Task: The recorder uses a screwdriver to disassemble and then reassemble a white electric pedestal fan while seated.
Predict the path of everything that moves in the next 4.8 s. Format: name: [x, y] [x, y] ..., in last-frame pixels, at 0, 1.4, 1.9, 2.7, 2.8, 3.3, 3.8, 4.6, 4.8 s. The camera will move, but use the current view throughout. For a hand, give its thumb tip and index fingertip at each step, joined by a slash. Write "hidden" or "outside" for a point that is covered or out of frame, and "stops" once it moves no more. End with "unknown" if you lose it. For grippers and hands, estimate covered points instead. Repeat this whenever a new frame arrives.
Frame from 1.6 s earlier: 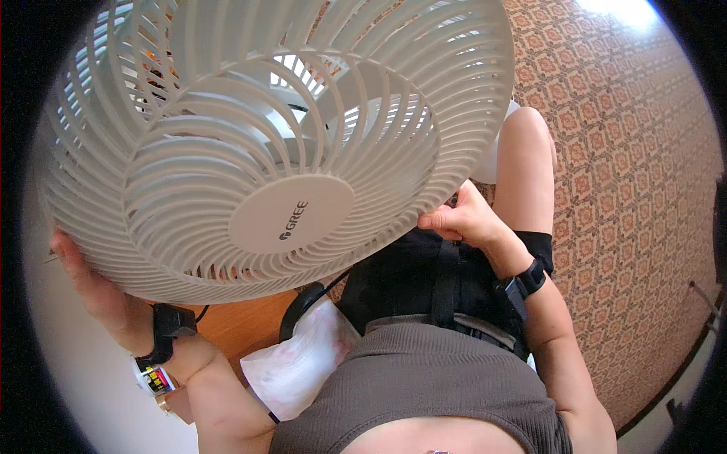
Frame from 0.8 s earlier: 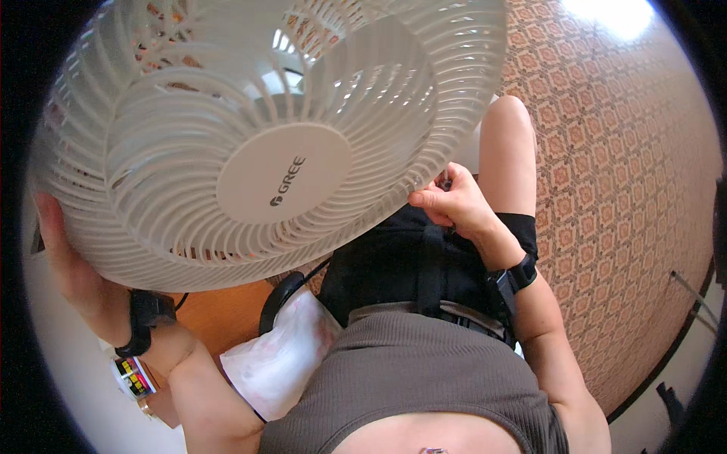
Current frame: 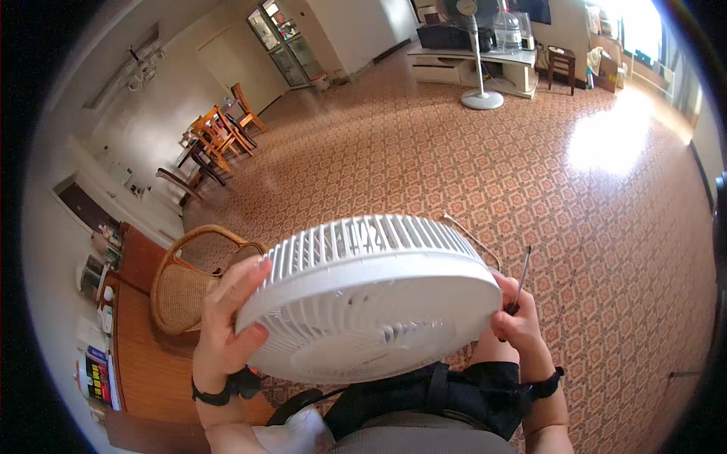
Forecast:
white pedestal fan: [369, 297] [365, 322] [364, 309] [361, 308] [366, 305] [379, 284] [376, 279] [372, 295] [369, 296]
black-handled screwdriver: [517, 297] [498, 302] [498, 290] [512, 300] [516, 298] [515, 288] [505, 317] [495, 323] [495, 328]
left hand: [265, 333]/[263, 263] [329, 353]/[299, 250] [333, 332]/[321, 235] [294, 367]/[247, 319] [296, 364]/[247, 317] [316, 359]/[295, 327] [291, 347]/[302, 324] [389, 371]/[385, 348] [398, 373]/[396, 350]
right hand: [488, 315]/[488, 273] [471, 351]/[468, 287] [473, 331]/[465, 272] [501, 297]/[496, 246] [510, 288]/[504, 252] [500, 275]/[508, 244] [480, 308]/[481, 278] [478, 311]/[477, 279] [488, 316]/[479, 286]

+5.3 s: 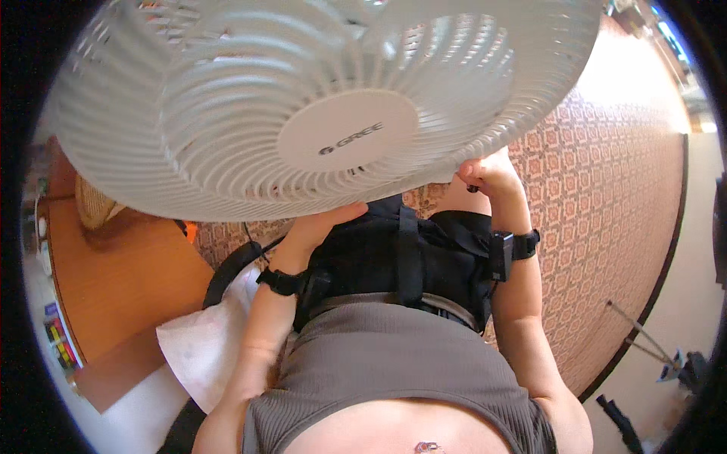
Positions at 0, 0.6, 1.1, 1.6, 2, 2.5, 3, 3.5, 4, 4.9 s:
white pedestal fan: [335, 102] [382, 90] [372, 94] [362, 93] [342, 93] [334, 92] [306, 80] [275, 43] [253, 58] [252, 62]
black-handled screwdriver: [473, 187] [465, 189] [460, 188] [450, 189] [456, 191] [474, 186] [472, 178] [446, 97] [436, 168] [458, 145]
left hand: [359, 206]/[352, 173] [365, 206]/[363, 174] [368, 202]/[365, 170] [357, 193]/[350, 162] [353, 197]/[345, 158] [349, 201]/[340, 155] [177, 203]/[201, 151] [133, 140]/[153, 117] [124, 151]/[142, 125] [160, 121]/[179, 107]
right hand: [465, 164]/[466, 127] [462, 161]/[454, 132] [460, 165]/[449, 132] [446, 161]/[442, 131] [451, 160]/[452, 139] [463, 160]/[462, 130] [468, 139]/[457, 117] [420, 95]/[410, 91] [440, 142]/[425, 148] [463, 123]/[456, 134]

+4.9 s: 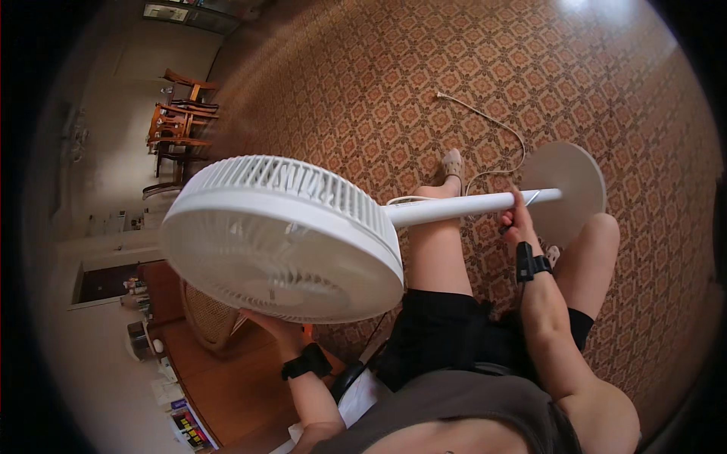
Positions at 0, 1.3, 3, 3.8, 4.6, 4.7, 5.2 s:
white pedestal fan: [286, 238] [379, 240] [391, 260] [401, 262] [394, 257] [393, 257] [403, 261]
black-handled screwdriver: [517, 211] [603, 348] [585, 265] [577, 273] [570, 259] [550, 279] [526, 281]
left hand: [238, 313]/[248, 283] [311, 261]/[330, 254] [365, 264]/[358, 221] [401, 233]/[402, 192] [390, 233]/[392, 193] [388, 233]/[390, 193] [395, 261]/[384, 209]
right hand: [513, 185]/[511, 199] [606, 318]/[597, 315] [585, 266]/[592, 266] [581, 266]/[586, 276] [561, 271]/[557, 267] [537, 287]/[533, 283] [513, 292]/[511, 291]

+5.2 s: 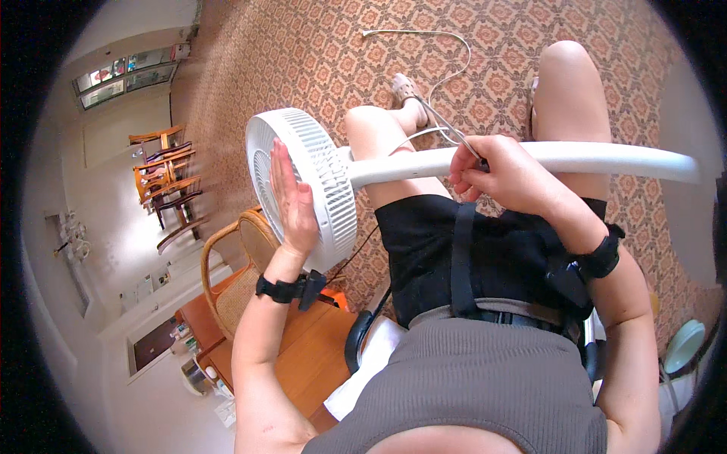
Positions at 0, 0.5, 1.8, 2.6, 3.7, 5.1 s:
white pedestal fan: [320, 184] [311, 173] [291, 159] [292, 173] [313, 180] [308, 185]
black-handled screwdriver: [475, 154] [313, 71] [315, 153] [342, 136] [400, 183] hidden
left hand: [308, 186]/[283, 143] [322, 182]/[288, 146] [309, 194]/[295, 181] [311, 197]/[310, 194] [295, 168]/[301, 169] [298, 194]/[304, 195]
right hand: [464, 174]/[461, 173] [290, 100]/[292, 99] [308, 180]/[325, 167] [266, 154]/[315, 145] [403, 196]/[392, 180] unknown

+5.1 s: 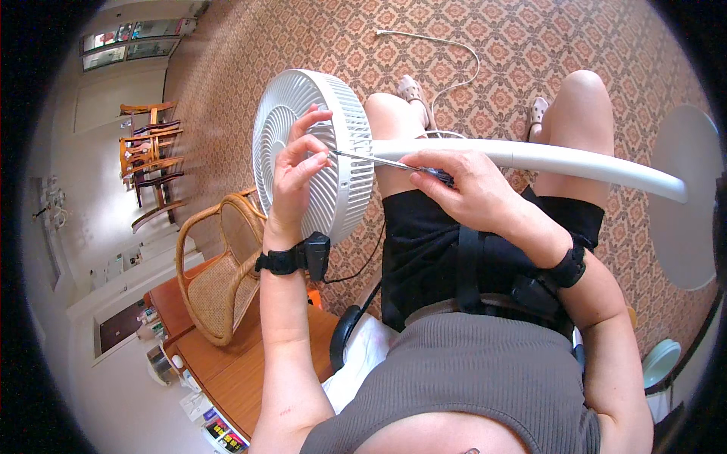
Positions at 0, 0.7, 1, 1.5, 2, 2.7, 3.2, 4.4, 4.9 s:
white pedestal fan: [335, 153] [337, 149] [337, 146] [337, 142] [332, 161] [294, 159] [285, 161] [279, 168] [278, 171]
black-handled screwdriver: hidden [408, 174] [394, 176] [377, 172] [390, 198] [425, 210] [417, 215] [441, 195] [443, 200]
small screw: [328, 151] [331, 158] [333, 156] [336, 157] [347, 185] [345, 187] hidden hidden hidden
left hand: [323, 161]/[327, 164] [326, 160]/[326, 163] [328, 157]/[326, 160] [336, 161]/[335, 159] [326, 154]/[335, 154] [344, 164]/[342, 162] [364, 199]/[356, 187] [350, 140]/[363, 127] [350, 142]/[360, 141]

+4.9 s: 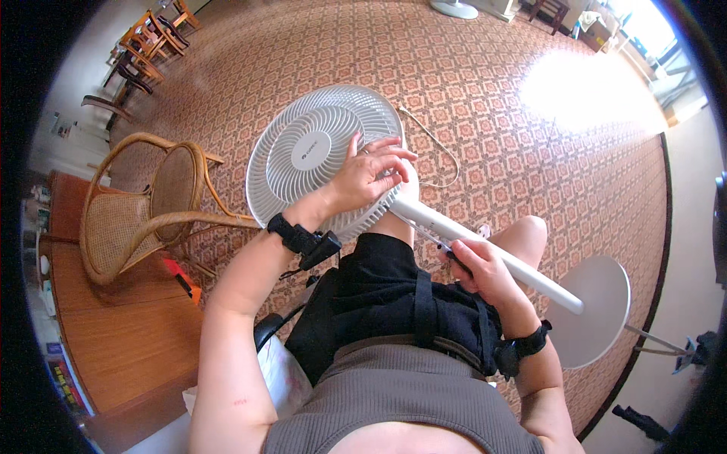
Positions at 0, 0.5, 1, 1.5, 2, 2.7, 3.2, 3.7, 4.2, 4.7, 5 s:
black-handled screwdriver: [445, 251] [449, 236] [446, 240] [441, 242] [449, 238] [447, 246] [439, 243] [430, 244] [435, 241] [433, 243] [435, 248]
left hand: [399, 178]/[404, 182] [398, 181]/[401, 184] [398, 181]/[402, 185] [391, 226]/[387, 217] [404, 186]/[411, 183] [397, 167]/[413, 166] [368, 230]/[374, 166] [370, 215]/[378, 158] unknown
right hand: [458, 242]/[449, 256] [449, 239]/[454, 234] [440, 239]/[451, 229] [443, 228]/[434, 244] [456, 248]/[456, 235] [449, 239]/[451, 234] [441, 249]/[445, 241] [431, 248]/[441, 240] [429, 242]/[434, 235] [433, 242]/[432, 242] [440, 265]/[445, 249]

